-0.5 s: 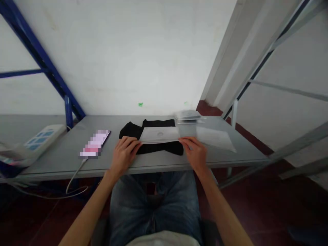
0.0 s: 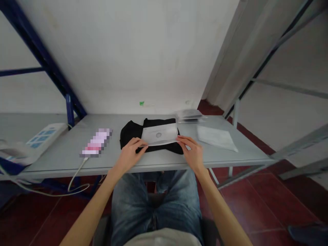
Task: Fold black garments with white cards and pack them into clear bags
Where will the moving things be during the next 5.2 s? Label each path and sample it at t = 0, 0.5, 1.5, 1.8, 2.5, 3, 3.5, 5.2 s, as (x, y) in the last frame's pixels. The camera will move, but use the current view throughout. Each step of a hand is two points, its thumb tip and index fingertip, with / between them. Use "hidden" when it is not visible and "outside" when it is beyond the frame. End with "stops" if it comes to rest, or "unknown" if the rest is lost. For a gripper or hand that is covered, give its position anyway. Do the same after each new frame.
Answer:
clear bag with round logo: (159, 135) (158, 133) (151, 124) (146, 123) (143, 124) (144, 124) (144, 124) (156, 129)
black garment: hidden hidden (162, 128) (163, 127) (163, 127) (163, 126) (162, 127) (157, 134)
left hand: (147, 147)/(148, 147) (146, 146)/(149, 146) (145, 133)/(148, 124) (142, 131)/(146, 122) (142, 132)/(146, 124) (142, 132)/(145, 124) (142, 132)/(144, 124) (144, 138)/(153, 128)
right hand: (180, 141)/(175, 139) (178, 144)/(170, 140) (161, 126)/(160, 125) (162, 131)/(169, 132) (159, 133)/(165, 133) (158, 134)/(163, 132) (157, 133)/(162, 126) (155, 133)/(154, 129)

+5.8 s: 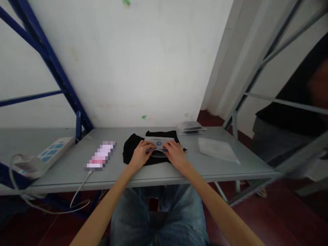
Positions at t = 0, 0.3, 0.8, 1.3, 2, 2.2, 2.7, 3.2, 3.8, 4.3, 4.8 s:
black garment: (159, 146) (158, 145) (158, 143) (154, 141) (160, 140) stops
left hand: (152, 150)/(156, 149) (153, 150)/(153, 145) (141, 150)/(143, 151) (138, 145)/(138, 147) (146, 160)/(147, 153) (144, 161)/(146, 154) (145, 163)/(148, 153) stops
right hand: (166, 150)/(163, 149) (166, 150)/(163, 148) (143, 155)/(142, 152) (163, 149)/(161, 150) (167, 161)/(166, 150) (166, 162)/(166, 152) (165, 164)/(167, 152) stops

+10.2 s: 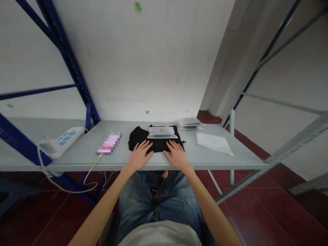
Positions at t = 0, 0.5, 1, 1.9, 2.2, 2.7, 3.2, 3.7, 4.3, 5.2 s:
clear bag with round logo: (162, 133) (162, 133) (160, 131) (186, 120) (187, 120) (192, 119) stops
black garment: (162, 133) (162, 133) (160, 131) (187, 121) (189, 121) hidden hidden hidden hidden hidden
black garment: (157, 145) (157, 145) (157, 145) (157, 145) (157, 145) (159, 138) (158, 135) (158, 137) (155, 138) (157, 142)
left hand: (153, 152)/(153, 143) (153, 152)/(153, 143) (152, 152)/(153, 144) (152, 147)/(154, 141) (150, 127)/(150, 124) (152, 127)/(151, 125) (152, 124)/(153, 120) (146, 136)/(150, 135) (139, 128)/(137, 128) (134, 151)/(136, 150)

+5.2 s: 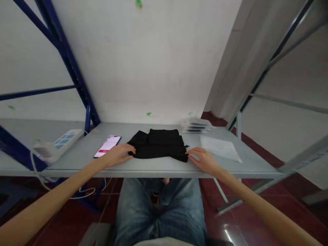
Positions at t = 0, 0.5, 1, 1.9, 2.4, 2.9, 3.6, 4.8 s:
black garment: (158, 148) (158, 140) (157, 140) (156, 138) (172, 135) (152, 138) (154, 135) (166, 143)
left hand: (133, 156)/(135, 155) (135, 134)/(135, 134) (137, 137)/(134, 139) (151, 126)/(149, 122) (171, 136)/(171, 132) (147, 145)/(146, 144) (158, 143)/(150, 135) (161, 146)/(167, 141)
right hand: (189, 156)/(185, 154) (188, 137)/(185, 138) (183, 133)/(182, 133) (149, 145)/(156, 134) (179, 135)/(177, 131) (147, 136)/(151, 133) (156, 132)/(156, 127) (168, 139)/(168, 135)

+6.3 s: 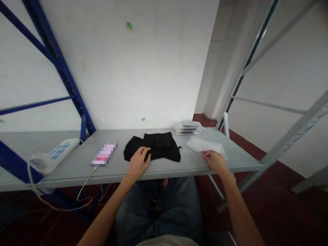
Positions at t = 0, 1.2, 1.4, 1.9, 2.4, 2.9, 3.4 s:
clear bag with round logo: (203, 146) (159, 148) (159, 150) (151, 152) (147, 152) (157, 146) (158, 149)
left hand: (149, 154)/(151, 150) (151, 157)/(154, 155) (151, 157)/(153, 156) (158, 163)/(159, 162) (156, 160)/(157, 161) (140, 151)/(140, 152) (149, 159)/(149, 160)
right hand: (205, 155)/(202, 153) (174, 155)/(171, 154) (174, 157)/(171, 157) (164, 160)/(163, 161) (161, 159)/(160, 160) (176, 148)/(173, 149) (174, 149)/(172, 149)

